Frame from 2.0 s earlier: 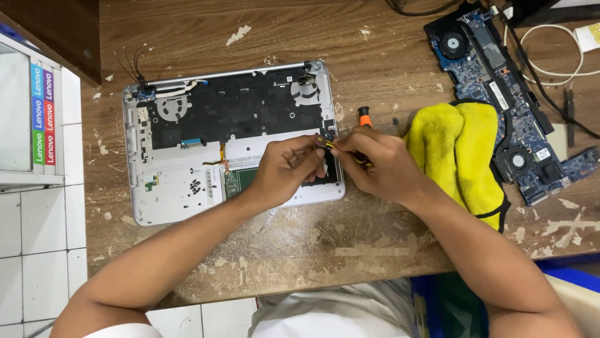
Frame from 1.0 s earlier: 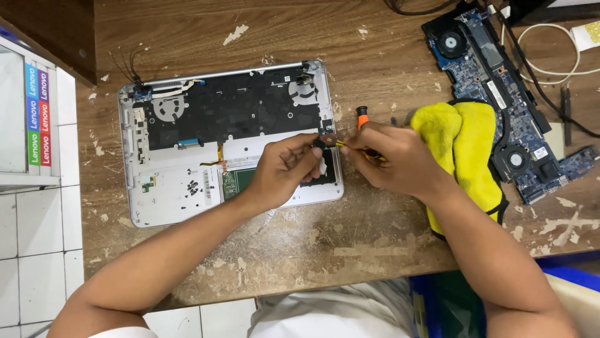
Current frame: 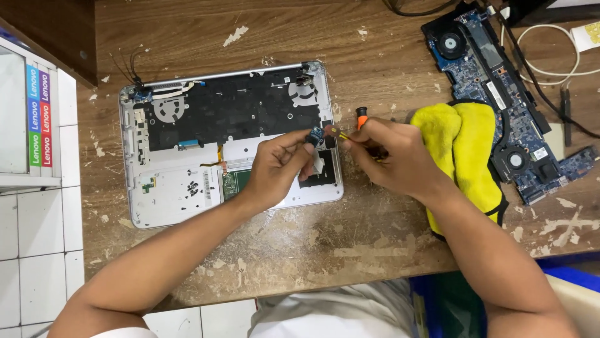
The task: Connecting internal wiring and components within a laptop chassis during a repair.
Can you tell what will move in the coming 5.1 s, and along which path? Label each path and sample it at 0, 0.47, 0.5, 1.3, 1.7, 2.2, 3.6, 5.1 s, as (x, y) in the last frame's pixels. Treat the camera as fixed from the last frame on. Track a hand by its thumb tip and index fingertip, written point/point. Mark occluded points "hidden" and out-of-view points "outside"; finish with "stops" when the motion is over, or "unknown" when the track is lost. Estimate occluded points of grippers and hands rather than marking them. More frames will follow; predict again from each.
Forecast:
small blue circuit board: (315, 137) (329, 155) (329, 153) (326, 153) (326, 152) (317, 145) (320, 145) (320, 138)
small yellow-handled brush: (345, 137) (338, 144) (338, 142) (347, 133) (350, 131) (335, 145) (334, 146) (338, 143)
left hand: (311, 148)/(324, 133) (324, 166)/(337, 150) (324, 166)/(337, 151) (321, 166)/(334, 154) (317, 164)/(331, 153) (316, 154)/(329, 140) (319, 156)/(332, 142) (318, 151)/(329, 138)
right hand: (346, 144)/(351, 145) (337, 152)/(342, 153) (338, 151)/(342, 152) (350, 137)/(351, 139) (350, 135)/(355, 138) (342, 148)/(342, 153) (338, 154)/(340, 155) (341, 148)/(347, 153)

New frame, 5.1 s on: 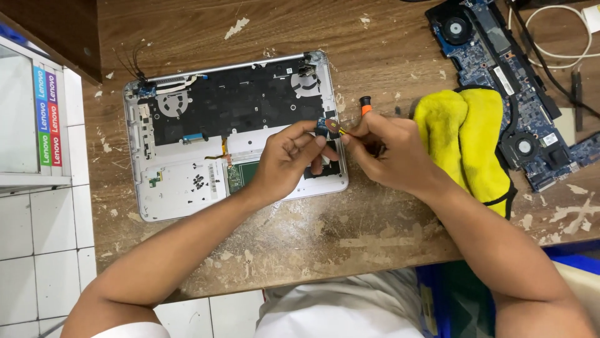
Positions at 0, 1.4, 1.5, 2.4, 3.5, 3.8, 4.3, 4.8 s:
small blue circuit board: (324, 128) (323, 126) (322, 125) (324, 131) (318, 125) (320, 128) (326, 139) (327, 141)
left hand: (322, 141)/(333, 127) (319, 138)/(333, 129) (319, 139)/(333, 128) (323, 140)/(334, 136) (315, 135)/(327, 127) (320, 142)/(322, 140) (325, 150)/(324, 151) (328, 153)/(326, 154)
right hand: (345, 138)/(352, 142) (357, 131)/(360, 131) (354, 133)/(359, 133) (343, 139)/(351, 140) (348, 134)/(354, 136) (345, 137)/(353, 143) (342, 146)/(346, 150) (343, 146)/(347, 149)

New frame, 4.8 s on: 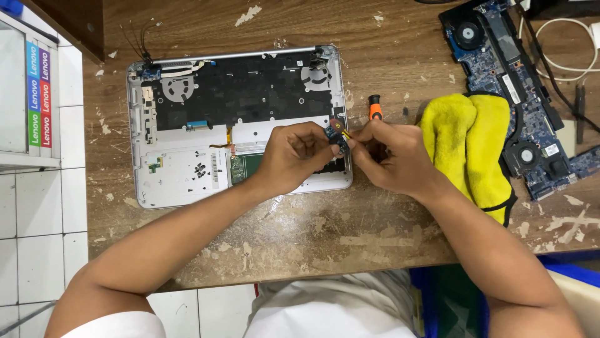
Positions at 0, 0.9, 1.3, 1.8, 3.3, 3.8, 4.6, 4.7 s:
small yellow-handled brush: (348, 134) (343, 136) (340, 137) (343, 152) (343, 134) (347, 129) (349, 132) (346, 135)
left hand: (335, 149)/(333, 150) (330, 144)/(331, 146) (332, 148)/(332, 148) (332, 147)/(330, 145) (329, 133)/(339, 144) (328, 133)/(338, 142) (326, 133)/(337, 139) (331, 137)/(341, 146)
right hand: (351, 144)/(355, 146) (346, 145)/(352, 146) (340, 144)/(347, 147) (336, 147)/(339, 151) (341, 141)/(348, 142) (350, 139)/(355, 139) stops

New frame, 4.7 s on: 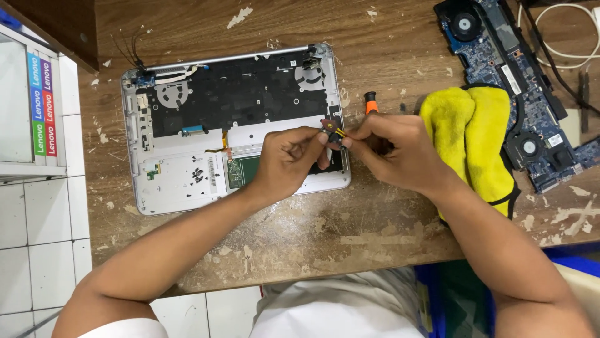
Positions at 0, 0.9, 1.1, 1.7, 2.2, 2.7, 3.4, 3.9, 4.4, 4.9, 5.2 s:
small blue circuit board: (333, 135) (325, 125) (324, 124) (329, 128) (329, 128) (324, 121) (323, 121) (330, 130) (325, 123) (332, 133) (331, 126)
small yellow-handled brush: (341, 134) (345, 130) (346, 129) (344, 129) (345, 130) (353, 126) (361, 126) (345, 129) (356, 129) (358, 118) (385, 128)
left hand: (326, 137)/(337, 146) (316, 128)/(331, 136) (315, 126)/(329, 135) (321, 131)/(333, 138) (322, 132)/(333, 137) (312, 124)/(328, 130) (309, 124)/(323, 128) (324, 133)/(335, 140) (315, 126)/(327, 134) (324, 136)/(335, 142) (321, 131)/(335, 138)
right hand: (344, 138)/(351, 141) (348, 137)/(355, 139) (350, 137)/(357, 139) (347, 138)/(352, 139) (347, 138)/(352, 140) (356, 131)/(360, 134) (364, 131)/(370, 136) (345, 134)/(351, 139) (358, 134)/(364, 139) (358, 121)/(361, 125) (348, 131)/(358, 123)

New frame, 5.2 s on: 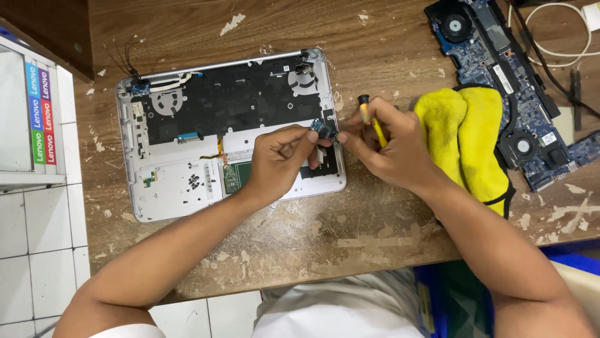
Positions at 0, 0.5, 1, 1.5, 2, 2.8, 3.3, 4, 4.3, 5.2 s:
small blue circuit board: (324, 130) (333, 143) (326, 134) (323, 132) (322, 130) (323, 130) (322, 136) (323, 131) (318, 132) (324, 135)
small yellow-handled brush: (378, 131) (385, 131) (359, 122) (333, 135) (336, 133) (339, 130) (331, 133) (340, 125) (334, 130) (347, 112)
left hand: (315, 135)/(328, 141) (326, 150)/(329, 127) (319, 143)/(316, 136) (316, 139)/(309, 137) (315, 136)/(309, 136) (318, 140)/(312, 138) (319, 143)/(314, 143) (315, 143)/(309, 142) (312, 139)/(305, 140) (317, 147)/(312, 145)
right hand: (342, 134)/(351, 127) (346, 138)/(345, 126) (364, 123)/(338, 105) (333, 137)/(338, 144) (336, 137)/(340, 139) (340, 134)/(344, 133) (334, 136)/(338, 143) (345, 127)/(347, 136) (341, 134)/(344, 143) (354, 120)/(354, 127)

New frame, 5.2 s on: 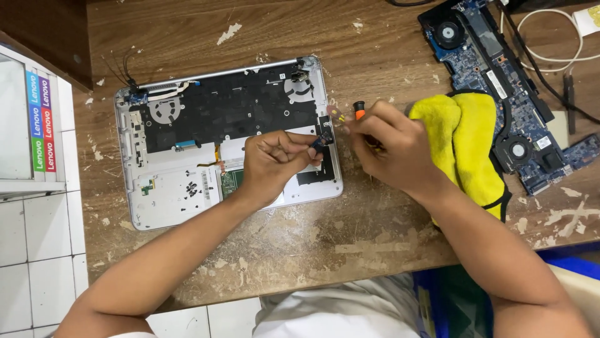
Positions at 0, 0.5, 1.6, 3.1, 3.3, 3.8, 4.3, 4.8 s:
small yellow-handled brush: (343, 119) (335, 135) (332, 146) (329, 148) (329, 145) (331, 139) (329, 141) (333, 136)
right hand: (351, 127)/(350, 134) (344, 139)/(340, 150) (334, 150)/(336, 151) (330, 151)/(337, 153) (329, 152)/(337, 156) (334, 144)/(336, 151) (334, 146)/(337, 154) (339, 142)/(341, 152)

